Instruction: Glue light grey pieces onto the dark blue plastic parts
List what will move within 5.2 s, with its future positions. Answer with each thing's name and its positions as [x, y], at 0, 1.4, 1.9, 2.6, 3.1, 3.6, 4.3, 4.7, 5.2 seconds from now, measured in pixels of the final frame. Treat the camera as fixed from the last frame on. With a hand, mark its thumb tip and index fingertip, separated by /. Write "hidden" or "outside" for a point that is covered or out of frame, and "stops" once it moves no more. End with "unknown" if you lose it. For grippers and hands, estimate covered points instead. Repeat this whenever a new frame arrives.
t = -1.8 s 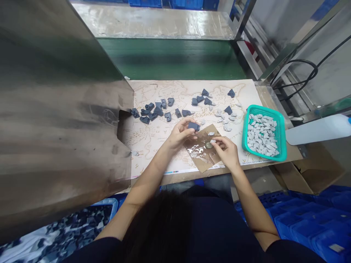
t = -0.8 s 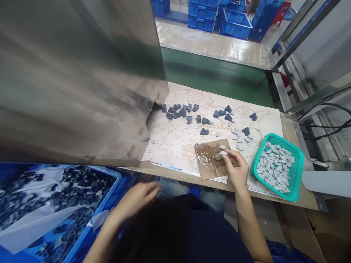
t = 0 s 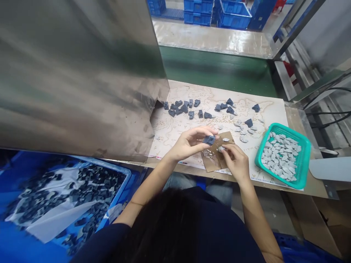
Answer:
light grey plastic piece: [221, 148] hidden hidden [231, 126] [236, 131] [236, 135] [235, 133] [221, 144] [221, 141]
dark blue plastic part: [200, 114] hidden hidden [203, 113] [220, 136] [223, 136] [210, 127] [207, 129] [209, 131]
left hand: [211, 145]/[211, 138] outside [153, 197]/[154, 203] [207, 115]/[207, 110] [221, 131]/[219, 129] [227, 138]/[221, 130] [217, 130]/[211, 125] [211, 130]/[209, 121] [216, 131]/[210, 127]

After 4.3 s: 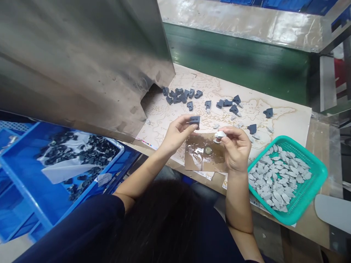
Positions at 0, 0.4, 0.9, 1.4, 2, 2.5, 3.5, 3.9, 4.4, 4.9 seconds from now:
light grey plastic piece: [219, 134] [208, 144] [206, 141] [208, 141] [203, 140] [192, 118] [225, 67] stops
dark blue plastic part: [194, 121] [192, 123] [190, 126] [197, 138] [195, 137] [189, 122] [222, 69] stops
light grey plastic piece: hidden hidden hidden hidden hidden hidden hidden hidden [285, 164] [235, 155]
left hand: [199, 126]/[197, 120] [192, 124]/[196, 114] [193, 126]/[193, 121] [201, 137]/[203, 136] [201, 137]/[199, 135] [194, 108]/[197, 117] [195, 111]/[198, 103] [192, 108]/[195, 103] [193, 100]/[196, 106] [199, 112]/[201, 113]
right hand: [222, 136]/[222, 132] [209, 144]/[204, 143] [210, 141]/[205, 142] [213, 143]/[208, 145] [208, 144]/[201, 146] [241, 136]/[255, 123] [269, 150]/[275, 146] [266, 175]/[266, 171] [282, 165]/[290, 167] [226, 155]/[233, 150]

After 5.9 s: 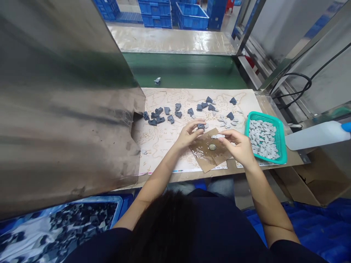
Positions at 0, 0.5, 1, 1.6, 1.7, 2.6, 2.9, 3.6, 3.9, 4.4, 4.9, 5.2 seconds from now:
dark blue plastic part: [201, 126] [199, 125] [198, 126] [203, 132] [204, 132] [192, 121] [190, 77] [195, 80] stops
light grey plastic piece: [219, 136] [220, 131] [216, 130] [209, 131] [209, 131] [194, 119] [194, 78] [198, 79] stops
dark blue plastic part: [171, 119] [171, 119] [171, 119] [171, 119] [171, 119] [171, 119] [175, 119] [187, 118] [186, 118] [189, 121] [198, 124] [199, 126]
light grey plastic piece: hidden hidden hidden hidden hidden hidden hidden hidden hidden [245, 128] [212, 146] [215, 136]
left hand: [204, 130]/[205, 125] [199, 128]/[196, 125] [205, 130]/[205, 125] [205, 134]/[212, 131] [204, 135]/[213, 131] [198, 129]/[203, 122] [179, 120]/[176, 110] [189, 117]/[185, 113] [189, 119]/[185, 114] [192, 118]/[188, 116] [200, 125]/[198, 117] [204, 128]/[203, 123]
right hand: [217, 137]/[217, 137] [220, 133]/[218, 132] [217, 134]/[216, 133] [211, 136]/[212, 135] [210, 136]/[211, 135] [200, 127]/[204, 130] [198, 85]/[199, 88] [258, 133]/[259, 132] [251, 134]/[248, 132] [247, 129]/[245, 127] [213, 146]/[211, 149] [218, 139]/[213, 138]

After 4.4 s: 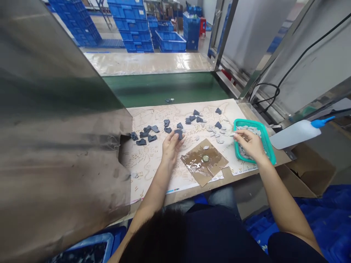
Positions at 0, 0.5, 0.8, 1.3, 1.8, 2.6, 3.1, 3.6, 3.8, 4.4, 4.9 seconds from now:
dark blue plastic part: [179, 134] [186, 136] [188, 138] [190, 141] [190, 139] [187, 135] [187, 142] [189, 144] [189, 145] [185, 139] [190, 145]
light grey plastic piece: [232, 134] [203, 155] [203, 147] [204, 147] [203, 153] [203, 149] [198, 143] [194, 143] [194, 143] [201, 154] [197, 144]
left hand: [180, 132]/[177, 130] [189, 138]/[186, 130] [193, 141]/[192, 136] [197, 147]/[196, 139] [192, 142]/[193, 138] [190, 138]/[188, 134] [194, 145]/[192, 140] [195, 148]/[197, 143] [195, 149]/[197, 143] [192, 143]/[192, 137] [197, 149]/[198, 142]
right hand: [234, 135]/[232, 134] [205, 157]/[204, 159] [209, 150]/[204, 149] [211, 150]/[208, 150] [208, 155]/[204, 156] [209, 152]/[203, 152] [205, 145]/[199, 143] [203, 146]/[196, 144] [204, 145]/[196, 145] [207, 157]/[202, 158] [208, 146]/[203, 143]

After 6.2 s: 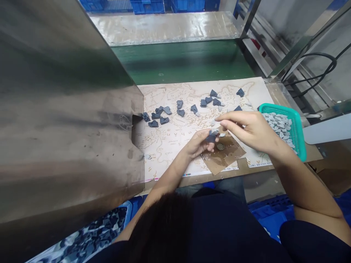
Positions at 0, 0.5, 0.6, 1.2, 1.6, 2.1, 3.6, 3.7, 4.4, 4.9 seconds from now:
dark blue plastic part: [212, 137] [197, 114] [188, 94] [182, 73] [182, 73] [182, 73] [182, 73] [182, 73] [182, 73] hidden
light grey plastic piece: [216, 128] [196, 106] [190, 86] [188, 73] [188, 73] [188, 73] [188, 73] [188, 73] [188, 73] hidden
dark blue plastic part: hidden hidden hidden hidden [182, 121] [198, 123] [207, 128] [208, 129] stops
light grey plastic piece: hidden hidden hidden hidden hidden [268, 124] [225, 143] [229, 142] [234, 141] [229, 148]
left hand: [209, 130]/[218, 135] [194, 115]/[198, 116] [179, 111]/[180, 109] [179, 127]/[185, 113] [179, 126]/[185, 118] [204, 125]/[201, 119] [210, 132]/[206, 125] [210, 132]/[207, 124] [212, 137]/[209, 128] [211, 137]/[209, 128]
right hand: [220, 122]/[213, 127] [201, 106]/[202, 108] [195, 87]/[196, 90] [247, 90]/[250, 95] [267, 129]/[264, 123] [265, 127]/[263, 125] [225, 145]/[224, 143] [227, 144]/[227, 141] [232, 141]/[232, 140] [233, 149]/[232, 152]

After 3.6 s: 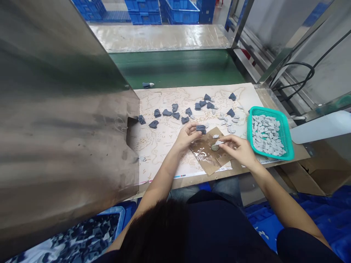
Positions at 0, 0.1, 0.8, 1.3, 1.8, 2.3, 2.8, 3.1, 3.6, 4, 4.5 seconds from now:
dark blue plastic part: [201, 129] [202, 129] [202, 131] [202, 131] [205, 136] [206, 138] [205, 137] [207, 137] [201, 130] [199, 129] [191, 124]
light grey plastic piece: [219, 142] [222, 141] [226, 139] [221, 146] [218, 141] [215, 138] [213, 139] [214, 137] [204, 125] [200, 123] [192, 115]
left hand: [204, 132]/[200, 126] [204, 132]/[201, 125] [206, 136]/[203, 129] [204, 136]/[202, 128] [206, 141]/[203, 134] [209, 144]/[203, 137] [209, 142]/[204, 135] [209, 141]/[205, 134] [202, 123]/[203, 127] [198, 119]/[203, 125] [190, 119]/[197, 123]
right hand: [218, 144]/[218, 142] [220, 143]/[220, 140] [224, 140]/[224, 139] [225, 147]/[224, 149] [221, 143]/[220, 144] [219, 141]/[216, 140] [218, 142]/[213, 143] [218, 139]/[214, 141] [214, 118]/[211, 113] [201, 118]/[197, 117] [189, 110]/[191, 113]

